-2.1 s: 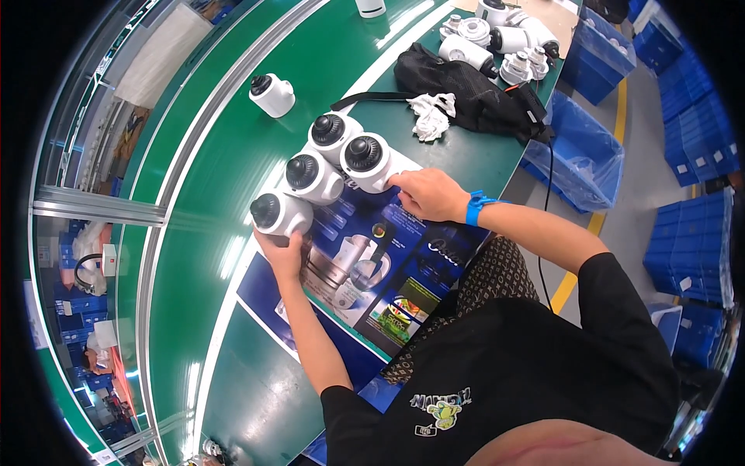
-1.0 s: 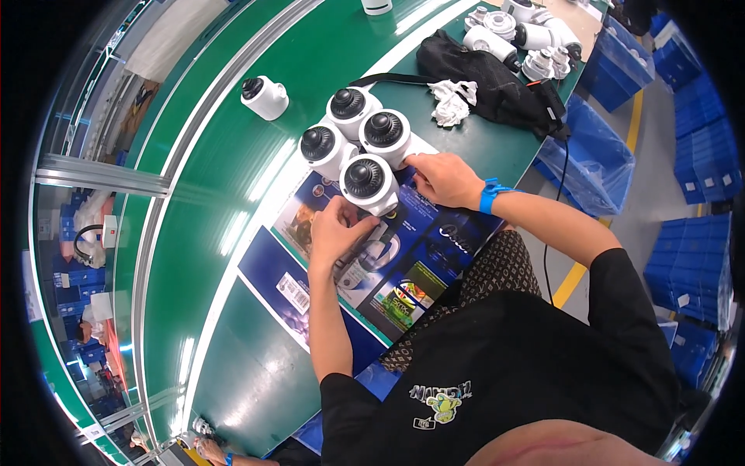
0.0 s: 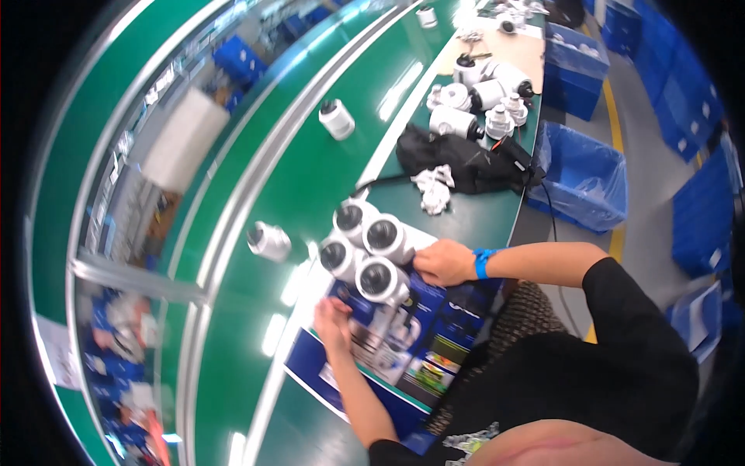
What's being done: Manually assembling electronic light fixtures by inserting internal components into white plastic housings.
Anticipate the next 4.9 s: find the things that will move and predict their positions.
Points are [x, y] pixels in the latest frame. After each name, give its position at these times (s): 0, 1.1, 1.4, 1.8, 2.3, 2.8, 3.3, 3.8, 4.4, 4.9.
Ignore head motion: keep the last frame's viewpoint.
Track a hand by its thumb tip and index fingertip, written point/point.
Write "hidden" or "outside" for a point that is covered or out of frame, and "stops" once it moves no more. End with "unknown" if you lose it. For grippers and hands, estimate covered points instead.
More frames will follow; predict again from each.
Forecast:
white motor housing with black cap: [269, 241] [266, 262] [277, 288] [331, 305] [350, 289] stops
left hand: [325, 301]/[329, 299] [273, 260]/[242, 257] [276, 295]/[247, 295] [346, 311]/[305, 308] [382, 305]/[338, 283] [404, 420]/[405, 396] outside [482, 404]/[495, 385] [454, 303]/[461, 288] [453, 303]/[459, 289]
right hand: [422, 276]/[423, 267] [416, 271]/[415, 261] [416, 273]/[416, 263] [423, 271]/[424, 262] [428, 258]/[428, 254] [429, 247]/[429, 244] [458, 232]/[452, 227] [498, 147]/[507, 127] [501, 148]/[513, 132] [502, 151]/[512, 135]

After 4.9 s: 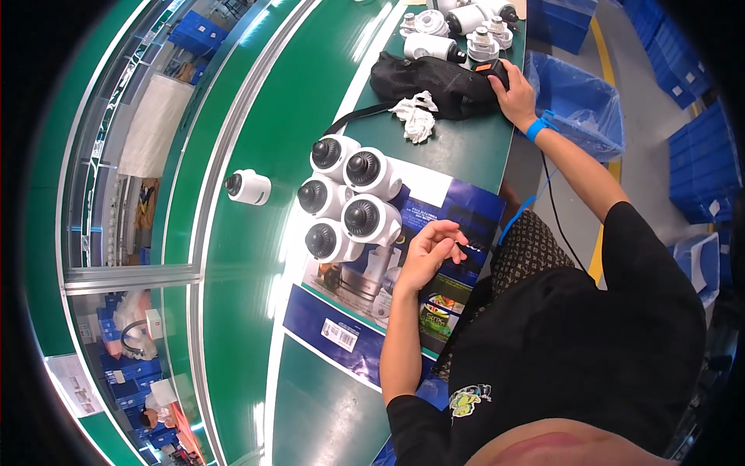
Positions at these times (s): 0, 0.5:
right hand: [489, 77]/[499, 60] [491, 98]/[497, 69]

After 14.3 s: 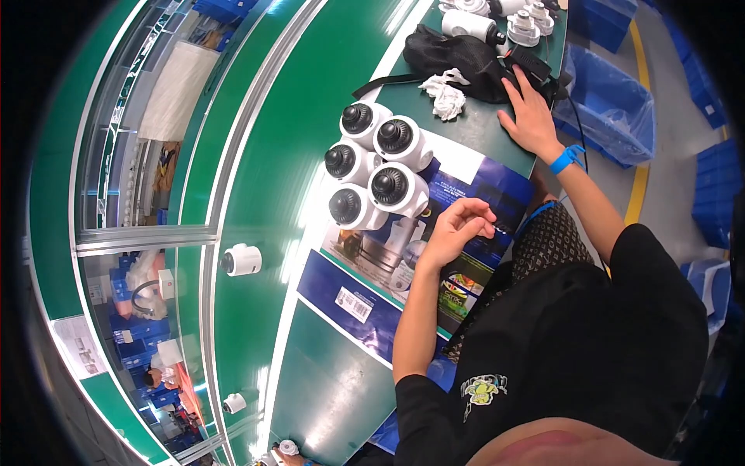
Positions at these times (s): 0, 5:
left hand: [482, 222]/[486, 206] [481, 245]/[486, 228]

